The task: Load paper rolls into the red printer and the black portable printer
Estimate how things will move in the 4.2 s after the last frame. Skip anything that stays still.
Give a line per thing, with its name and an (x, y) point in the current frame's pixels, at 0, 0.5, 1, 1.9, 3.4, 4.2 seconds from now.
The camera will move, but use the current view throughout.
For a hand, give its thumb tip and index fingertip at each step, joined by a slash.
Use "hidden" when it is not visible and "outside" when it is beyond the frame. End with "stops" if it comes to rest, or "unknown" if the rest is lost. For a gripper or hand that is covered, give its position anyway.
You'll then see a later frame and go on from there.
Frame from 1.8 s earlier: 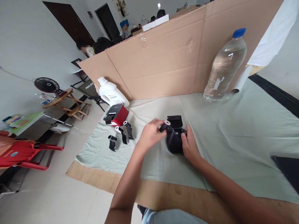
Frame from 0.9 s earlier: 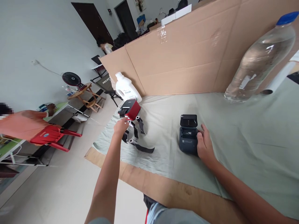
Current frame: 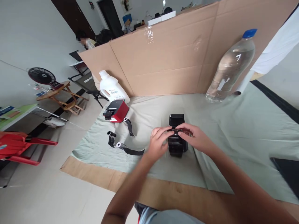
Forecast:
black portable printer: (178, 134) (177, 132) (177, 132) (177, 131) (177, 139) (172, 138)
left hand: (169, 137)/(174, 134) (171, 141)/(178, 140) (172, 141)/(178, 140) (173, 141)/(178, 140) (175, 151)/(182, 150) (184, 171)/(186, 159)
right hand: (179, 132)/(175, 131) (180, 128)/(177, 127) (180, 128)/(177, 126) (180, 131)/(180, 127) (177, 130)/(177, 122) (166, 137)/(174, 122)

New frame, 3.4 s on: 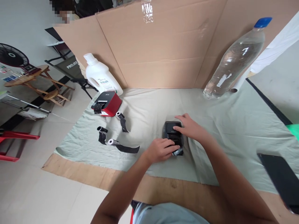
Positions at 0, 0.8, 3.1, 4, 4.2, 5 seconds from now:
black portable printer: (173, 136) (169, 134) (227, 120) stops
red printer with black lid: (107, 104) (107, 104) (161, 100) (167, 116) stops
left hand: (171, 149)/(179, 147) (180, 169)/(182, 156) (147, 103)/(150, 102) (157, 122)/(156, 117) (158, 124)/(157, 119) (157, 124)/(155, 115)
right hand: (174, 127)/(174, 119) (162, 134)/(171, 118) (158, 109)/(168, 89) (166, 127)/(178, 109) (167, 129)/(180, 111) (165, 132)/(176, 117)

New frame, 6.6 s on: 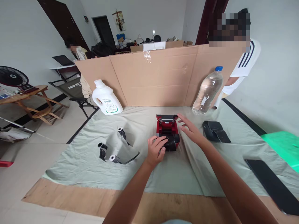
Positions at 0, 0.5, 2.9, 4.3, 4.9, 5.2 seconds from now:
red printer with black lid: (168, 133) (167, 131) (164, 125) (167, 129) (167, 130) (167, 132)
black paper roll: (121, 132) (121, 132) (120, 130) (166, 129) (167, 129) hidden
black paper roll: (167, 133) (166, 130) (110, 127) stops
left hand: (163, 147)/(168, 141) (164, 148)/(168, 141) (160, 139)/(162, 134) (164, 144)/(169, 141) (168, 146)/(173, 145) (168, 146)/(173, 146)
right hand: (179, 128)/(176, 116) (169, 130)/(167, 131) (118, 130)/(122, 129) (166, 126)/(166, 128) (174, 113)/(174, 114) (175, 128)/(176, 126)

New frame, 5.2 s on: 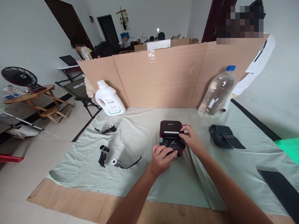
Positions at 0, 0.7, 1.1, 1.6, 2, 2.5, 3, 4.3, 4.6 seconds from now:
red printer with black lid: (171, 137) (171, 138) (170, 138) (171, 137) (171, 137) (171, 137) (172, 136) (106, 123) (103, 125)
black paper roll: (113, 128) (113, 128) (113, 128) (113, 128) (112, 128) (125, 152) stops
left hand: (172, 152)/(177, 152) (161, 134)/(161, 132) (162, 135)/(161, 133) (147, 127)/(146, 127) (116, 129)/(114, 126) (124, 153)/(129, 150) (161, 140)/(162, 134) unknown
right hand: (180, 133)/(181, 130) (180, 137)/(181, 125) (180, 137)/(182, 124) (185, 136)/(184, 130) (185, 136)/(183, 131) (183, 137)/(182, 131) (181, 148)/(181, 134) (105, 132)/(109, 119) (132, 133)/(133, 125)

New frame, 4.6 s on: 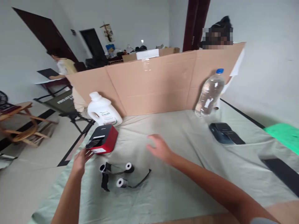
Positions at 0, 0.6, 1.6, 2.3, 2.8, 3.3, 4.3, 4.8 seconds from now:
black portable printer: (222, 133) (222, 133) (222, 133) (222, 133) (227, 137) (200, 135) (181, 148) (182, 150)
red printer with black lid: (103, 139) (107, 138) (117, 137) stops
left hand: (91, 145)/(93, 145) (97, 139)/(99, 137) (106, 139)/(108, 136) (104, 141)/(107, 138) (81, 156)/(80, 150) (173, 153)/(175, 145) (174, 153)/(174, 141) (170, 154)/(174, 143)
right hand: (140, 145)/(139, 136) (137, 147)/(135, 138) (116, 148)/(127, 134) (147, 150)/(145, 142) (226, 147)/(247, 142) (198, 142)/(206, 137) (179, 156)/(190, 142) (179, 157)/(189, 142)

